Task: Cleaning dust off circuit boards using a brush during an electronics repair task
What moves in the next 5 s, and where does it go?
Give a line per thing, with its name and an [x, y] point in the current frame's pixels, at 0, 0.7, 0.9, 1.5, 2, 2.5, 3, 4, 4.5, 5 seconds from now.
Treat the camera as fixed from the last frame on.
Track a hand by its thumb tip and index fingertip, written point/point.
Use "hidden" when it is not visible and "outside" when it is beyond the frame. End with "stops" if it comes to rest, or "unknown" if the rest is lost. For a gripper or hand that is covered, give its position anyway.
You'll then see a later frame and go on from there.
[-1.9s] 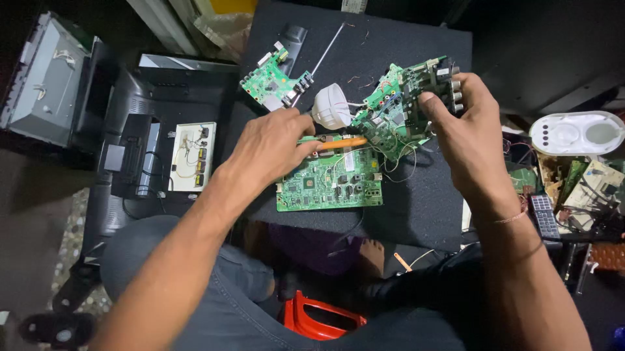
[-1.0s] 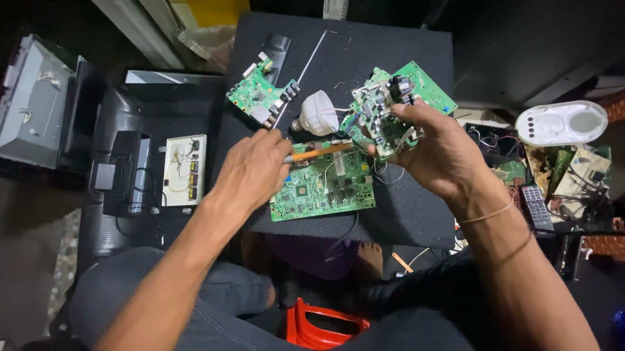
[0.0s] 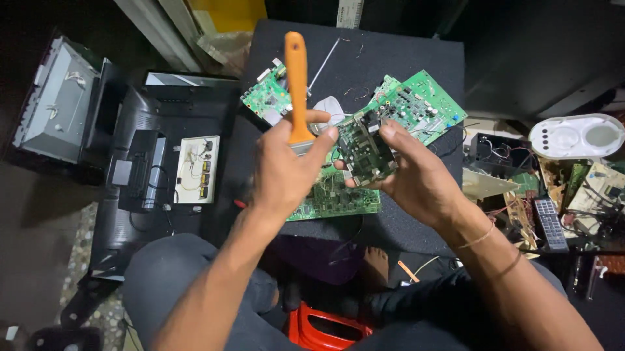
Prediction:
orange-handled paintbrush: [299, 115] [328, 132] [327, 134] [307, 139] [304, 138] [305, 138] [317, 140] [311, 137] stops
small green circuit board with AV jacks: [366, 148] [375, 162] [374, 164] [365, 156] [356, 168] [351, 173] [359, 166] [353, 176] [360, 164] [371, 156]
left hand: [331, 136]/[327, 119] [341, 157]/[342, 145] [338, 159]/[343, 150] [334, 142]/[338, 143] [330, 144]/[334, 148] [332, 154]/[331, 149] [330, 148]/[328, 147] [330, 161]/[331, 159] [331, 152]/[331, 149] [332, 151]/[326, 158]
right hand: [386, 129]/[361, 129] [384, 140]/[369, 151] [383, 141]/[370, 153] [364, 173]/[368, 146] [346, 186]/[354, 153] [339, 194]/[346, 157] [353, 192]/[366, 151] [341, 197]/[351, 160] [371, 166]/[355, 145] [380, 144]/[367, 137]

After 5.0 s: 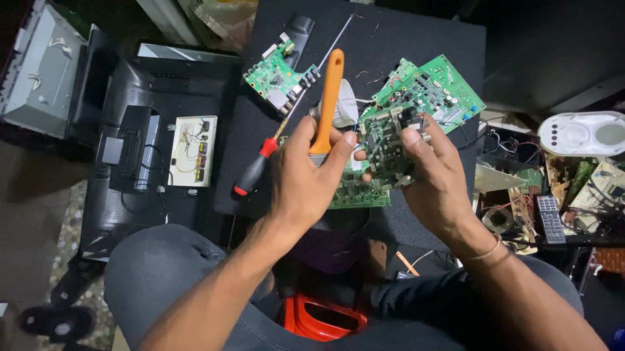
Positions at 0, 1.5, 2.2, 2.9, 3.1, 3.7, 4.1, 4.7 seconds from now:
orange-handled paintbrush: [325, 125] [317, 132] [324, 134] [322, 131] [328, 135] [323, 135] [330, 142] [322, 139]
small green circuit board with AV jacks: [393, 146] [373, 162] [378, 164] [381, 167] [383, 167] [384, 161] [375, 165] [377, 166]
left hand: [349, 138]/[341, 145] [338, 147]/[342, 145] [341, 149]/[340, 150] [335, 147]/[334, 146] [340, 146]/[340, 142] [335, 142]/[333, 141] [344, 145]/[343, 149] [342, 153]/[345, 162]
right hand: [406, 133]/[389, 124] [359, 172]/[374, 132] [368, 163]/[371, 130] [366, 158]/[370, 146] [367, 157]/[371, 146] [373, 162]/[379, 128] [365, 171]/[369, 140] [366, 171]/[373, 137]

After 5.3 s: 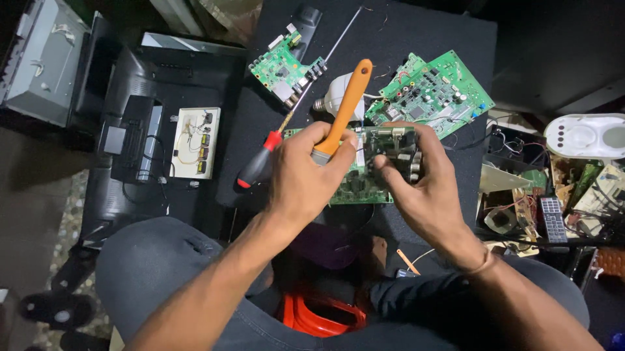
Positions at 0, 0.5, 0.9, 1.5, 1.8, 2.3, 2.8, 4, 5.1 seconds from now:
orange-handled paintbrush: [334, 135] [339, 135] [330, 131] [319, 122] [327, 129] [340, 130] [343, 130] [345, 136] [349, 137]
small green circuit board with AV jacks: [392, 155] [384, 160] [383, 161] [398, 158] [398, 155] [397, 157] [395, 159] [391, 168] [392, 166]
left hand: [350, 142]/[351, 142] [347, 142]/[337, 151] [348, 146]/[345, 150] [345, 140]/[347, 139] [345, 144]/[350, 149] [356, 143]/[359, 141] [346, 138]/[337, 144] [355, 147]/[343, 153] [355, 146]/[343, 154]
right hand: [379, 158]/[391, 122] [372, 165]/[381, 134] [375, 167]/[381, 135] [385, 151]/[393, 131] [383, 156]/[394, 125] [382, 162]/[393, 131] [379, 163]/[389, 135] [377, 169]/[388, 142] [379, 170]/[389, 139]

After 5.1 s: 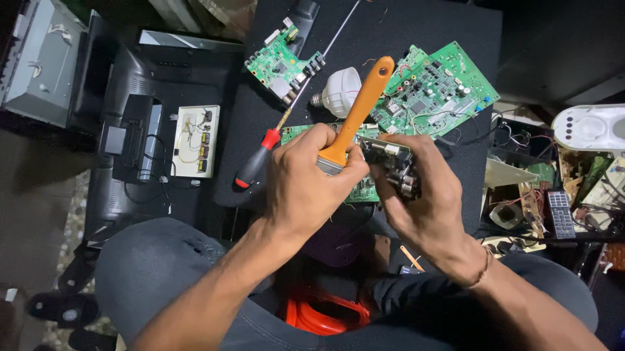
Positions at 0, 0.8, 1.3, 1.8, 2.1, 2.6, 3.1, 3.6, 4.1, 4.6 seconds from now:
orange-handled paintbrush: [345, 136] [331, 128] [345, 132] [346, 133] [340, 130] [345, 129] [300, 96] [348, 96] [352, 132] [358, 157]
small green circuit board with AV jacks: [390, 165] [405, 154] [397, 157] [395, 161] [409, 149] [396, 155] [405, 141] [413, 113] [404, 106] [406, 103]
left hand: [351, 145]/[339, 153] [344, 145]/[340, 152] [358, 142]/[352, 144] [350, 145]/[338, 146] [355, 138]/[349, 140] [358, 138]/[344, 146] [309, 81]/[324, 115] [382, 102]/[384, 83] [377, 102]/[386, 82] [380, 131]/[389, 136]
right hand: [377, 169]/[386, 137] [387, 153]/[403, 119] [385, 163]/[395, 136] [382, 170]/[385, 141] [391, 149]/[406, 121] [382, 160]/[389, 133] [405, 135]/[408, 130] [431, 109]/[419, 54] [436, 95]/[400, 77] [452, 80]/[406, 59]

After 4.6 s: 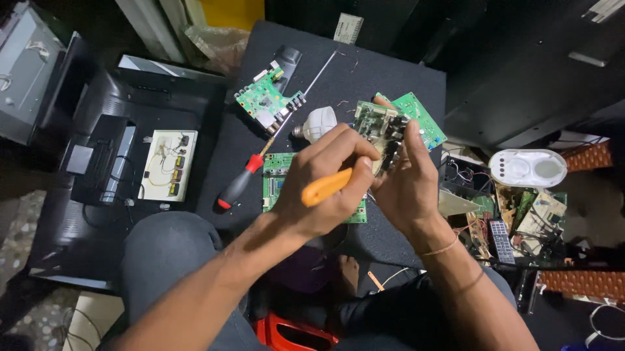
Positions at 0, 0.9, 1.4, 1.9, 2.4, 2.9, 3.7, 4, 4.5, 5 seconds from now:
orange-handled paintbrush: [344, 177] [341, 150] [341, 151] [343, 151] [347, 155] [346, 155] [314, 142] [308, 140] [306, 139] [315, 141]
small green circuit board with AV jacks: [379, 137] [359, 124] [373, 128] [379, 128] [378, 127] [377, 127] [357, 126] [355, 122] [354, 120] [363, 111]
left hand: [362, 158]/[368, 162] [370, 149]/[360, 125] [367, 142]/[357, 140] [372, 142]/[364, 140] [375, 148]/[369, 140] [374, 147]/[368, 140] [346, 130]/[354, 121] [345, 125]/[355, 117] [346, 121]/[353, 118] [356, 131]/[357, 127]
right hand: [414, 122]/[378, 103] [385, 135]/[351, 130] [374, 143]/[368, 115] [383, 144]/[380, 101] [382, 146]/[380, 100] [386, 143]/[379, 103] [364, 151]/[365, 112] [357, 160]/[362, 111] [363, 158]/[360, 111] [380, 144]/[369, 110]

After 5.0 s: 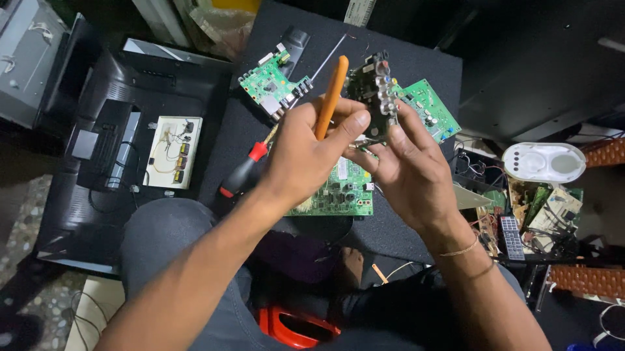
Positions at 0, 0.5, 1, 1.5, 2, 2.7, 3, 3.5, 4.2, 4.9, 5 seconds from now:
orange-handled paintbrush: [321, 130] [324, 131] [330, 134] [360, 155] [334, 128] [332, 125] [321, 114] [288, 85] [324, 110] [333, 112] [341, 123]
small green circuit board with AV jacks: [373, 98] [377, 96] [377, 94] [388, 93] [369, 101] [362, 105] [367, 102] [367, 112] [365, 126] [376, 124] [372, 124]
left hand: [365, 119]/[366, 116] [367, 120]/[375, 116] [380, 132]/[382, 117] [389, 164]/[359, 177] [359, 118]/[357, 100] [355, 110]/[336, 135] [336, 95]/[327, 125] [295, 68]/[317, 78] [338, 93]/[332, 121] [352, 94]/[349, 107] [362, 111]/[355, 124]
right hand: [391, 133]/[379, 97] [400, 126]/[393, 124] [405, 121]/[403, 128] [386, 145]/[411, 140] [372, 139]/[370, 103] [359, 149]/[360, 98] [363, 147]/[366, 102] [362, 154]/[362, 105] [360, 168]/[366, 112] [365, 154]/[361, 125] [365, 155]/[362, 122]

